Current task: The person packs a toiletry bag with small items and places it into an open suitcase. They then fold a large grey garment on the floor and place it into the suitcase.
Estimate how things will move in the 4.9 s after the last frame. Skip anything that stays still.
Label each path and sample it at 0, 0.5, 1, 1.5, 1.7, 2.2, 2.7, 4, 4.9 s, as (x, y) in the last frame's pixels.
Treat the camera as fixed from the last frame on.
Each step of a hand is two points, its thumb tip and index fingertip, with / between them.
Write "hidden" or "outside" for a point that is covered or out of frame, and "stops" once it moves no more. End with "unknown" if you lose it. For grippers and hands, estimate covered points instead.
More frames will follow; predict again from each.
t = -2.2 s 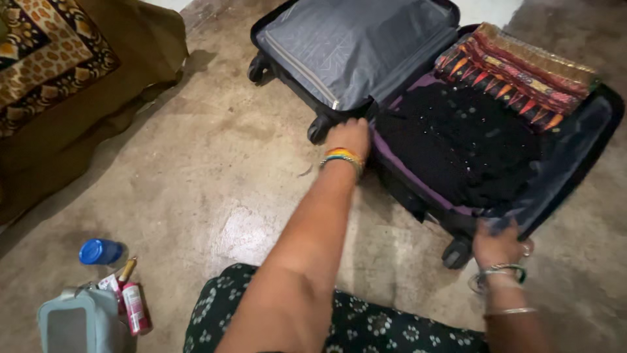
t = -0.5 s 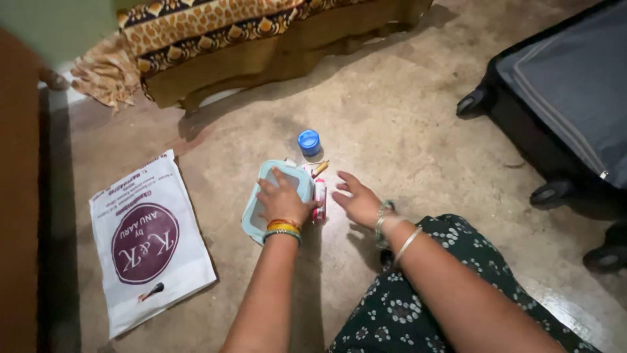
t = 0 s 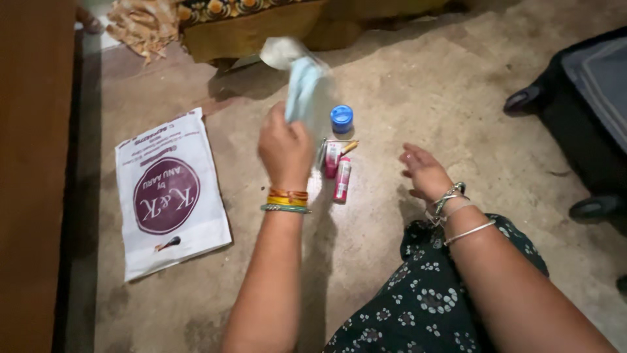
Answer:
light blue toiletry bag: (307, 93) (387, 161) (395, 156) (398, 168) (395, 168) (378, 146) (377, 146) (378, 152) (387, 146)
small blue jar: (341, 119) (341, 119) (341, 119) (341, 119) (341, 119) (338, 116) (356, 112) (388, 176) (388, 176)
strip of printed sachets: hidden (304, 141) (304, 141) (304, 141) (304, 141) (304, 141) (304, 141) hidden (372, 136)
left hand: (292, 128)/(287, 111) (366, 138)/(374, 136) (370, 153)/(359, 150) (376, 160)/(370, 164) (363, 145)/(354, 149) (336, 120)/(333, 106) (335, 112)/(358, 102) (308, 141)/(309, 138) (370, 125)/(368, 126)
right hand: (406, 159)/(406, 156) (400, 151)/(391, 154) (419, 160)/(421, 153) (414, 174)/(434, 149) (423, 171)/(429, 154) (385, 171)/(400, 142) (374, 177)/(404, 131) (383, 188)/(403, 136) (379, 185)/(413, 128)

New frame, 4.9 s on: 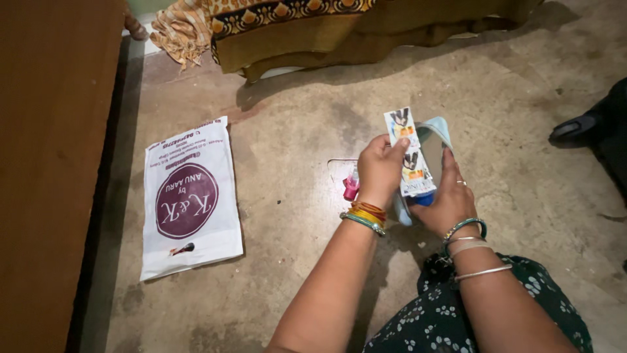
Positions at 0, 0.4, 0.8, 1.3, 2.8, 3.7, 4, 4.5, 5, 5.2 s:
light blue toiletry bag: (427, 165) (419, 168) (417, 176) (424, 176) (421, 175) (424, 178) (426, 176) (432, 172) stops
strip of printed sachets: (409, 152) (392, 144) (421, 167) (421, 167) hidden hidden hidden hidden hidden hidden
pink and white bottle: hidden hidden (364, 203) (372, 152) (442, 146) stops
pink and white tube: (351, 186) (351, 186) (351, 186) hidden hidden (413, 134) (422, 135) (433, 124) (432, 168) (432, 168)
red and gold cosmetic stick: (373, 167) (373, 167) (373, 167) hidden (359, 166) (385, 197) (385, 197) (385, 197) (385, 197) (391, 182)
left hand: (407, 140)/(404, 141) (391, 144)/(384, 134) (369, 188)/(354, 187) (384, 152)/(373, 141) (356, 178)/(349, 182) (419, 118)/(420, 131) (423, 121)/(425, 122) (429, 145)/(427, 135) (383, 159)/(372, 155) (381, 186)/(364, 177)
right hand: (412, 204)/(454, 146) (424, 191)/(452, 143) (431, 192)/(448, 151) (434, 186)/(432, 167) (445, 186)/(443, 159) (443, 184)/(442, 157) (443, 183)/(444, 157) (444, 181)/(447, 153) (449, 179)/(454, 150) (450, 182)/(455, 155)

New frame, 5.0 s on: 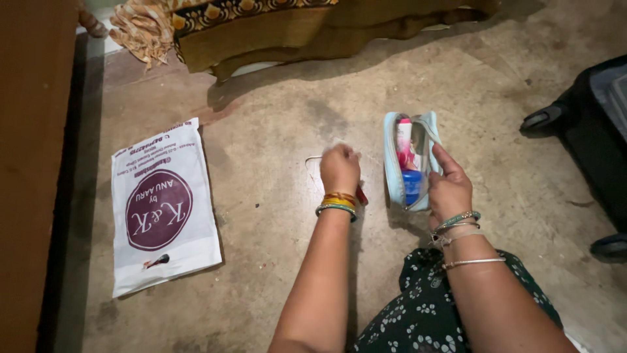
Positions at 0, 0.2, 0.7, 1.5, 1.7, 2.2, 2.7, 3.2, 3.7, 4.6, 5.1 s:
light blue toiletry bag: (410, 162) (410, 163) (409, 165) (408, 172) (406, 174) (410, 175) (417, 167) outside hidden outside outside
red and gold cosmetic stick: (361, 194) (367, 179) (385, 133) (416, 194) (416, 194) (416, 194) (416, 194) (416, 194) (416, 194) hidden hidden
thin metal tongue cleaner: (313, 159) (313, 159) (313, 159) (345, 172) (347, 143) (429, 122) hidden hidden hidden hidden hidden
left hand: (363, 154)/(352, 150) (363, 182)/(346, 173) (382, 131)/(361, 110) (314, 175)/(310, 178) (321, 138)/(316, 134) (402, 122)/(408, 105) (409, 149)/(405, 144) outside/(590, 136) unknown
right hand: (428, 173)/(433, 144) (429, 176)/(434, 149) (428, 174)/(429, 148) (427, 180)/(429, 156) (425, 181)/(426, 154) (425, 184)/(427, 158) (428, 180)/(432, 151) outside unknown

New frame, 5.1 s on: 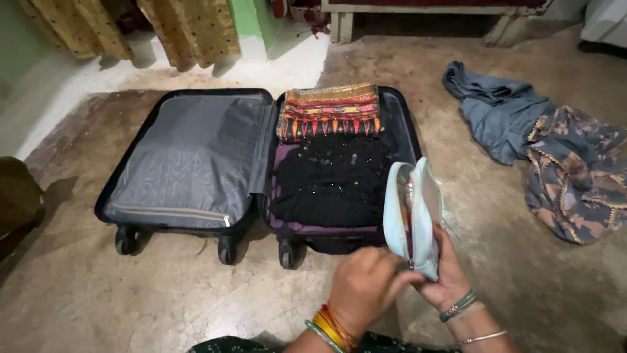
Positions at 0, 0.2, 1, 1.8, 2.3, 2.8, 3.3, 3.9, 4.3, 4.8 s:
light blue toiletry bag: (412, 218) (406, 218) (395, 236) (385, 240) (390, 179) (394, 208) (392, 191) (382, 201) (375, 212) (376, 201)
left hand: (416, 275)/(398, 258) (411, 274)/(407, 253) (363, 232)/(357, 227) (334, 218)/(357, 210) (392, 180)/(371, 152) (408, 180)/(401, 161) (399, 201)/(390, 166) (390, 206)/(374, 170) (382, 211)/(367, 178) (405, 222)/(396, 197)
right hand: (436, 226)/(414, 222) (433, 228)/(403, 229) (422, 253)/(404, 240) (411, 260)/(396, 239) (418, 199)/(421, 184) (386, 220)/(402, 193) (429, 210)/(445, 188) (389, 245)/(405, 211) (384, 247)/(389, 227) (409, 228)/(395, 221)

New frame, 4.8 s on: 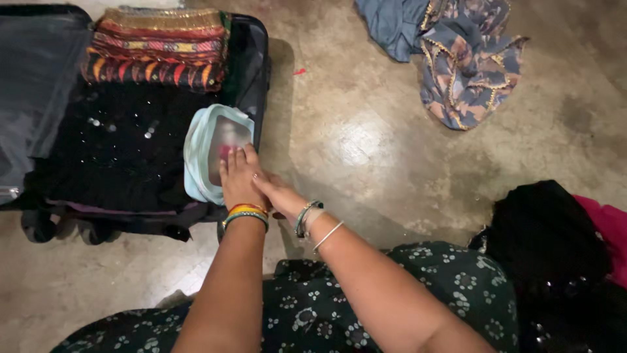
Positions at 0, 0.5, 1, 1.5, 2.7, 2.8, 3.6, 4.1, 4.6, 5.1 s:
light blue toiletry bag: (219, 154) (216, 177) stops
large grey garment: (394, 24) (394, 24) (389, 2) (382, 41) (7, 346) hidden (133, 346) (184, 290) (207, 251) (275, 331)
left hand: (260, 170)/(244, 143) (328, 183)/(320, 152) (337, 175)/(335, 132) (345, 143)/(309, 113) unknown
right hand: (253, 180)/(251, 170) (335, 136)/(349, 127) (367, 82)/(380, 62) (341, 139)/(341, 129) unknown

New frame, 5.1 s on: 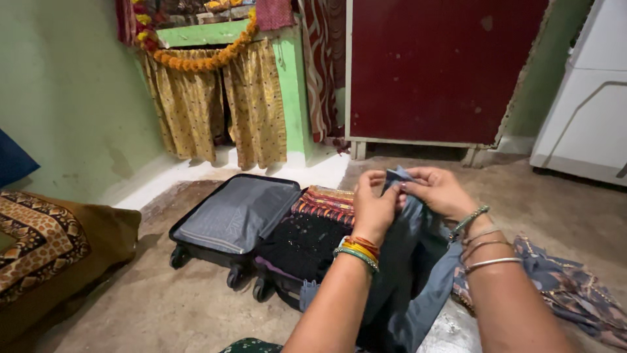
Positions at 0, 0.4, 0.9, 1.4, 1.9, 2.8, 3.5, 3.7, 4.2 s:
black wheeled suitcase: (276, 233) (276, 233) (276, 233) (276, 233) (276, 233) (276, 233) (276, 233) (276, 233) (275, 213)
large grey garment: (411, 265) (407, 260) (393, 240) (397, 234) (428, 164) (389, 194) (407, 256) (424, 276) (409, 260)
left hand: (395, 185)/(387, 176) (397, 171)/(394, 172) (397, 135)/(391, 130) (409, 116)/(385, 107) (337, 57)/(335, 46) (340, 51)/(336, 46) (359, 161)/(354, 164) (416, 216)/(406, 212) (323, 255)/(312, 236)
right hand: (403, 185)/(395, 178) (414, 177)/(403, 173) (425, 199)/(415, 198) (411, 175)/(428, 165) (514, 85)/(505, 68) (431, 195)/(427, 192) (422, 215)/(432, 189) (417, 233)/(422, 218) (373, 253)/(369, 232)

